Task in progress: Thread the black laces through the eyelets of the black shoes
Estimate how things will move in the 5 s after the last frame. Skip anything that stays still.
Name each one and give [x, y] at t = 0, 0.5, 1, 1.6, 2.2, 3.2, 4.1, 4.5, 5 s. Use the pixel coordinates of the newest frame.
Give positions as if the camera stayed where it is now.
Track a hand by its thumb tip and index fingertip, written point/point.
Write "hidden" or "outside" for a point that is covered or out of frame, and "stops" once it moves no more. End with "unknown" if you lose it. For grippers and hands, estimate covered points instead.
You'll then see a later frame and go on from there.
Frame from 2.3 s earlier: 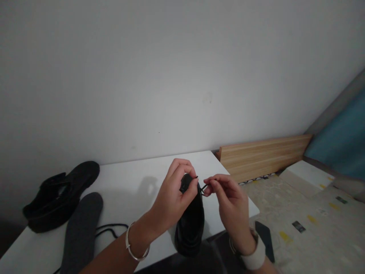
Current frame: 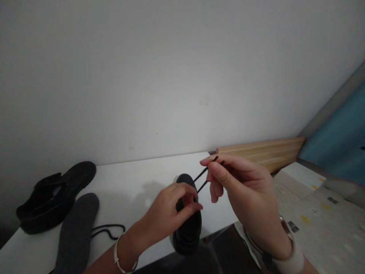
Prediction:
black shoelace: [198, 183] [197, 182] [187, 190] [187, 193] [187, 193] [189, 192] [194, 189] [192, 193] [186, 202]
left hand: [201, 207]/[198, 205] [183, 161]/[188, 169] [143, 163]/[145, 164] [177, 193]/[179, 195] [178, 195]/[179, 197] [181, 199]/[188, 195] [203, 179]/[206, 183] [208, 259]/[202, 230] unknown
right hand: [208, 163]/[202, 164] [231, 152]/[227, 155] [232, 176]/[232, 176] [198, 194]/[199, 199] [198, 195]/[196, 198] [196, 200]/[187, 197] [200, 185]/[196, 180] [202, 187]/[196, 191] [181, 249]/[165, 261]

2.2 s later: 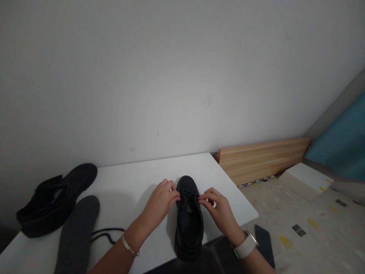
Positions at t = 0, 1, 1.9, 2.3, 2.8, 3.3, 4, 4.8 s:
black leather shoe: [189, 218] [189, 220] [192, 227] [189, 215] [189, 218] [189, 222] stops
black shoelace: [188, 196] [190, 195] [196, 195] [194, 199] [187, 209] [191, 205] [189, 197] [189, 200]
left hand: [179, 198]/[180, 200] [183, 203]/[189, 199] [205, 184]/[208, 188] [211, 267]/[204, 236] unknown
right hand: [200, 199]/[198, 201] [198, 204]/[189, 200] [202, 190]/[198, 184] [204, 192]/[198, 196] [181, 262]/outside [201, 195]/[194, 202] [227, 183]/[223, 179] [222, 194]/[222, 195]

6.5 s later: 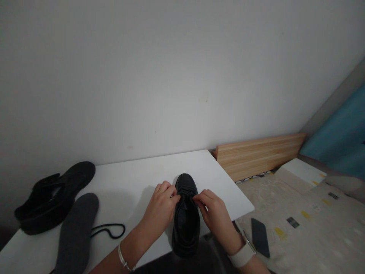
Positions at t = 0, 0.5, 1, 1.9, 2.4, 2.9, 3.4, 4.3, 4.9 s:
black shoelace: [186, 196] [187, 195] [188, 196] [193, 191] [195, 193] [193, 191] [191, 192] [195, 200] [198, 194]
left hand: [177, 198]/[181, 203] [181, 205]/[187, 200] [184, 197]/[187, 202] [199, 186]/[203, 190] [196, 194]/[201, 201] [195, 193]/[197, 197] [191, 194]/[195, 196] [183, 183]/[180, 185] [200, 200]/[201, 204]
right hand: [198, 200]/[192, 203] [195, 209]/[185, 201] [194, 201]/[189, 204] [196, 188]/[195, 189] [202, 180]/[195, 179] [193, 187]/[187, 188] [194, 190]/[193, 188] [215, 195]/[219, 195] [202, 185]/[205, 186]

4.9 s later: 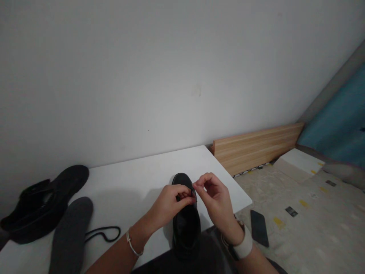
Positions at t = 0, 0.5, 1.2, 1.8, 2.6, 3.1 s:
black leather shoe: [186, 217] [186, 217] [186, 217] [186, 217] [186, 217] [186, 206]
black shoelace: [193, 193] [189, 195] [192, 200] [187, 195] [183, 197] [182, 192]
left hand: [194, 199]/[195, 203] [191, 192]/[189, 197] [184, 200]/[183, 201] [186, 198]/[188, 203] [165, 197]/[166, 197] [155, 232]/[157, 238]
right hand: [195, 184]/[198, 185] [190, 195]/[190, 196] [199, 204]/[195, 204] [189, 192]/[184, 192] [198, 195]/[194, 194] [189, 234]/[190, 233]

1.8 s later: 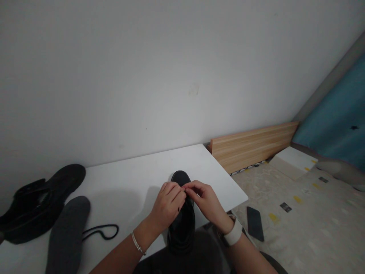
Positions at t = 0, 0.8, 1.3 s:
black leather shoe: [182, 215] [182, 215] [183, 203]
left hand: [184, 194]/[185, 200] [163, 195]/[164, 195] [153, 229]/[155, 234]
right hand: [186, 189]/[182, 189] [195, 192]/[191, 191] [187, 230]/[188, 229]

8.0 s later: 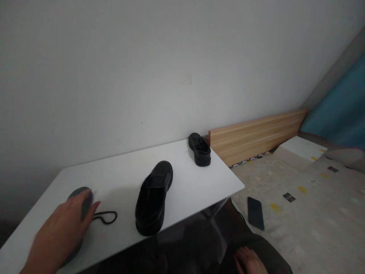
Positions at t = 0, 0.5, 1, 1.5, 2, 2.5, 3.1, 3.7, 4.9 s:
black leather shoe: [154, 197] [154, 197] [154, 197] [154, 197] [155, 198] [169, 202] stops
gray insole: hidden hidden [64, 217] [161, 239] [207, 215] [188, 204] [169, 194] [169, 198] [168, 203]

